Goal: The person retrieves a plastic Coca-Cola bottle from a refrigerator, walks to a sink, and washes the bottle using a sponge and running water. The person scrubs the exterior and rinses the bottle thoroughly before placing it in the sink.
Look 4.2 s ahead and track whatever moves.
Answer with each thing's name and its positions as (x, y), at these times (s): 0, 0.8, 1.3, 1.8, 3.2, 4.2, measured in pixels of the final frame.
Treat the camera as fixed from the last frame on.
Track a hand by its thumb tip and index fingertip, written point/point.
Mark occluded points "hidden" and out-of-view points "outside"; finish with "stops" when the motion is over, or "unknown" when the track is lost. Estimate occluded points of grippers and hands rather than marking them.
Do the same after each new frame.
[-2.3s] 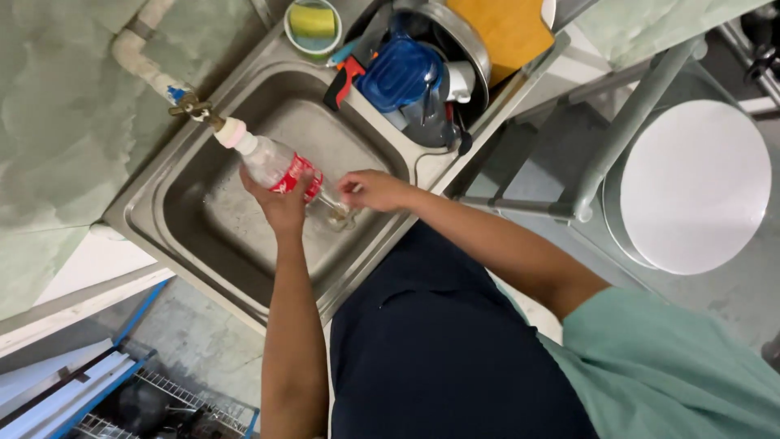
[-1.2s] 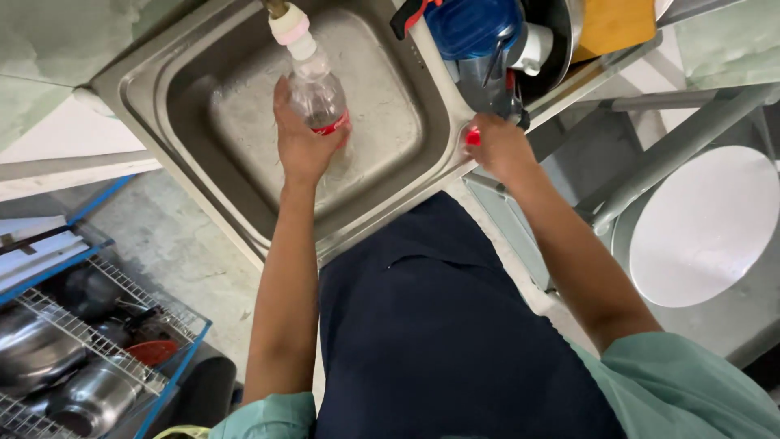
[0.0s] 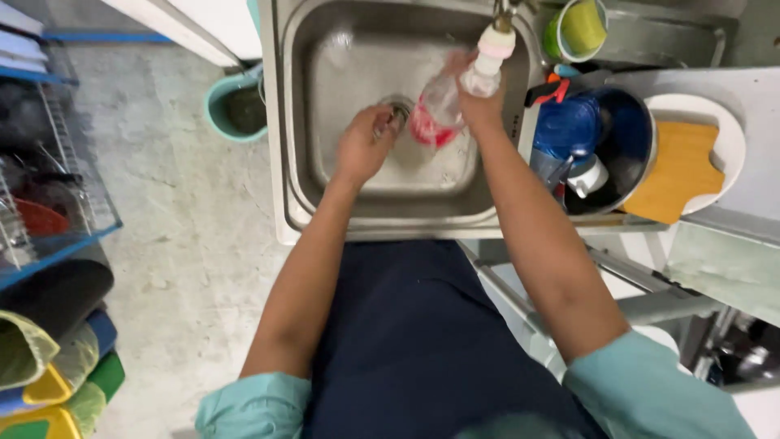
clear plastic Coca-Cola bottle: (439, 112) (385, 112) (376, 101) (403, 113) (440, 113) (438, 98)
left hand: (390, 126)/(385, 108) (383, 153)/(336, 80) (394, 126)/(344, 53) (333, 128)/(341, 130) (446, 37)/(455, 27) (426, 58)/(434, 44)
right hand: (446, 74)/(462, 62) (439, 84)/(431, 83) (439, 64)/(418, 69) (456, 79)/(463, 61) (449, 81)/(451, 77) (440, 58)/(444, 54)

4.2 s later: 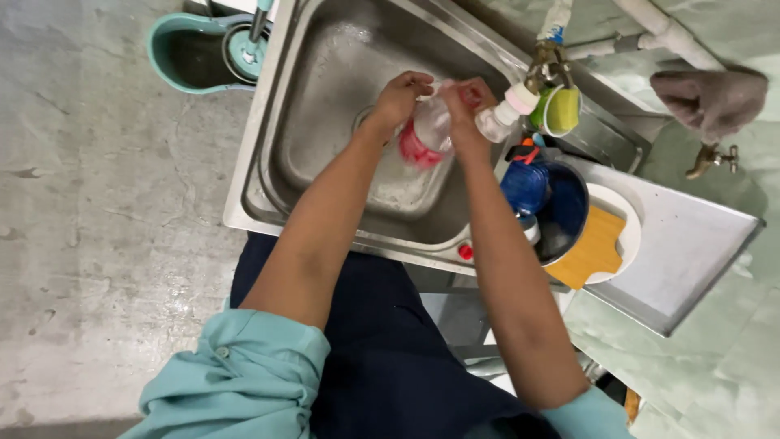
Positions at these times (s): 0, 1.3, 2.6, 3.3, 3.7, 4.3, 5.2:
clear plastic Coca-Cola bottle: (428, 134) (365, 138) (348, 173) (373, 207) (354, 189) (338, 189) (340, 172)
yellow-green sponge: (563, 110) (563, 110) (563, 110) (562, 106) (528, 148) (486, 125) (413, 84)
left hand: (422, 91)/(432, 81) (418, 144)/(394, 82) (386, 109)/(378, 136) (377, 136)/(401, 147) (346, 111)/(366, 134) (362, 145)/(351, 138) (320, 145)/(363, 169)
right hand: (442, 99)/(445, 96) (464, 94)/(452, 91) (531, 99)/(539, 77) (556, 117)/(579, 108) (517, 152)/(536, 153) (404, 60)/(388, 97) (398, 68)/(391, 76)

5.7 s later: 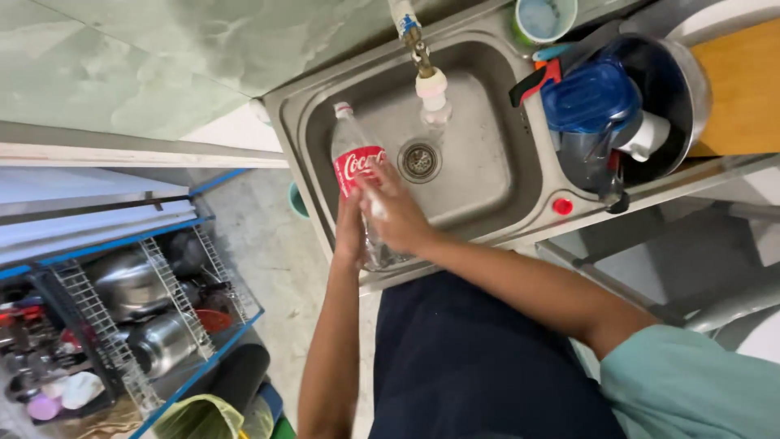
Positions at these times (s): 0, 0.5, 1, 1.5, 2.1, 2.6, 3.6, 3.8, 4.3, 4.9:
clear plastic Coca-Cola bottle: (361, 178) (397, 202) (362, 186) (384, 181) (370, 190) (374, 183) (375, 166) (407, 165) (423, 165) (414, 210)
yellow-green sponge: (377, 205) (380, 180) (384, 156) (424, 153) (409, 196) (415, 182) (395, 193) (450, 175) (447, 161) (457, 117)
left hand: (354, 187)/(347, 178) (360, 207)/(416, 210) (364, 199)/(366, 186) (348, 201)/(395, 194) (325, 189)/(360, 180) (341, 189)/(346, 173) (373, 182)/(372, 175) (400, 171)/(419, 173) (396, 193)/(425, 189) (420, 225)/(401, 177)
right hand: (365, 192)/(372, 162) (389, 116)/(393, 110) (371, 155)/(379, 142) (394, 145)/(402, 132) (378, 217)/(390, 163) (391, 181)/(390, 159) (382, 212)/(371, 189) (418, 202)/(415, 191) (424, 161)/(435, 145) (437, 129)/(451, 107)

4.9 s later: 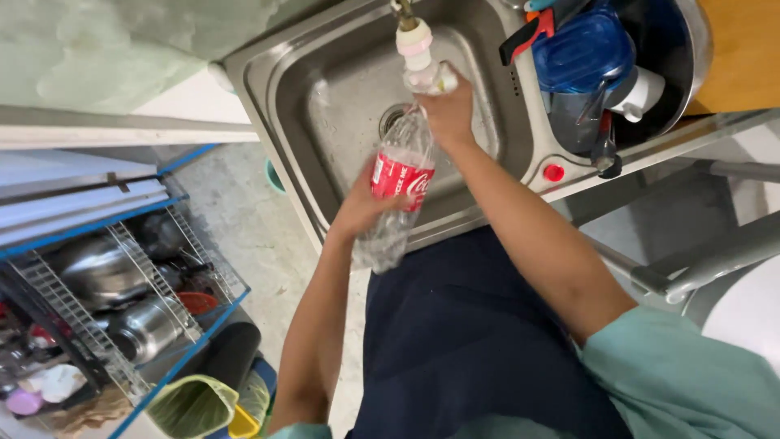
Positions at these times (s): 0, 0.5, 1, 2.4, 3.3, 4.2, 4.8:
clear plastic Coca-Cola bottle: (400, 185) (413, 142) (418, 176) (375, 131) (408, 142) (396, 133) (397, 157)
yellow-green sponge: (444, 82) (499, 47) (486, 58) (548, 173) (442, 113) (505, 54) outside
left hand: (406, 201)/(384, 149) (418, 169)/(403, 105) (411, 173)/(420, 143) (401, 142)/(346, 123) (401, 151)/(402, 151) (378, 149)/(408, 135) (400, 192)/(375, 159)
right hand: (421, 95)/(436, 70) (540, 1)/(513, 40) (456, 63)/(459, 57) (520, 201)/(537, 180) (420, 114)/(426, 118) (486, 86)/(498, 72) unknown

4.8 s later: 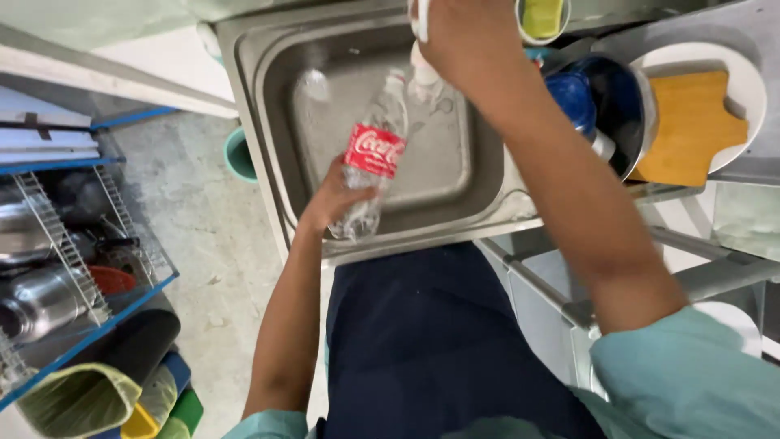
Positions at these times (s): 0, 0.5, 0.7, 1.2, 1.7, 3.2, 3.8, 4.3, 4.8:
clear plastic Coca-Cola bottle: (373, 159) (320, 155) (316, 161) (293, 183) (305, 199) (327, 168) (392, 147) (417, 122) (401, 123)
red bottle cap: (389, 130) (389, 130) (389, 130) (389, 130) (389, 130) (403, 68) hidden hidden hidden
left hand: (371, 194)/(350, 157) (329, 191)/(308, 165) (323, 202)/(307, 173) (308, 226)/(280, 190) (317, 239)/(289, 201) (336, 210)/(314, 177) (390, 191)/(366, 138) (380, 143)/(375, 126) (375, 124)/(376, 114)

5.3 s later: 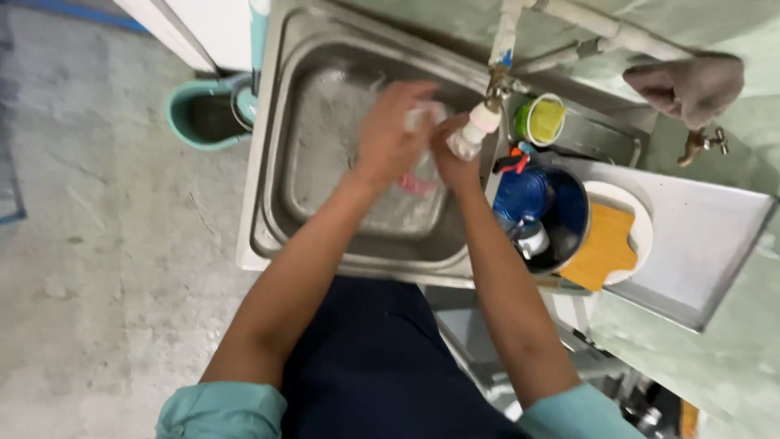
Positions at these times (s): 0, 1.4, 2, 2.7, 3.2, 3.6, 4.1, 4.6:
clear plastic Coca-Cola bottle: (422, 159) (460, 210) (658, 206) (722, 104) (567, 200) (453, 206) (407, 138) (438, 158)
left hand: (432, 116)/(434, 103) (440, 129)/(447, 122) (470, 85)/(473, 108) (489, 51)/(500, 61) (490, 91)/(498, 99) (477, 183)/(463, 142) (430, 139)/(389, 93) (448, 185)/(430, 130)
right hand: (438, 139)/(450, 123) (471, 161)/(490, 154) (550, 135)/(577, 126) (566, 82)/(586, 78) (536, 134)/(557, 131) (460, 120)/(469, 127) (435, 102)/(427, 94) (441, 144)/(463, 130)

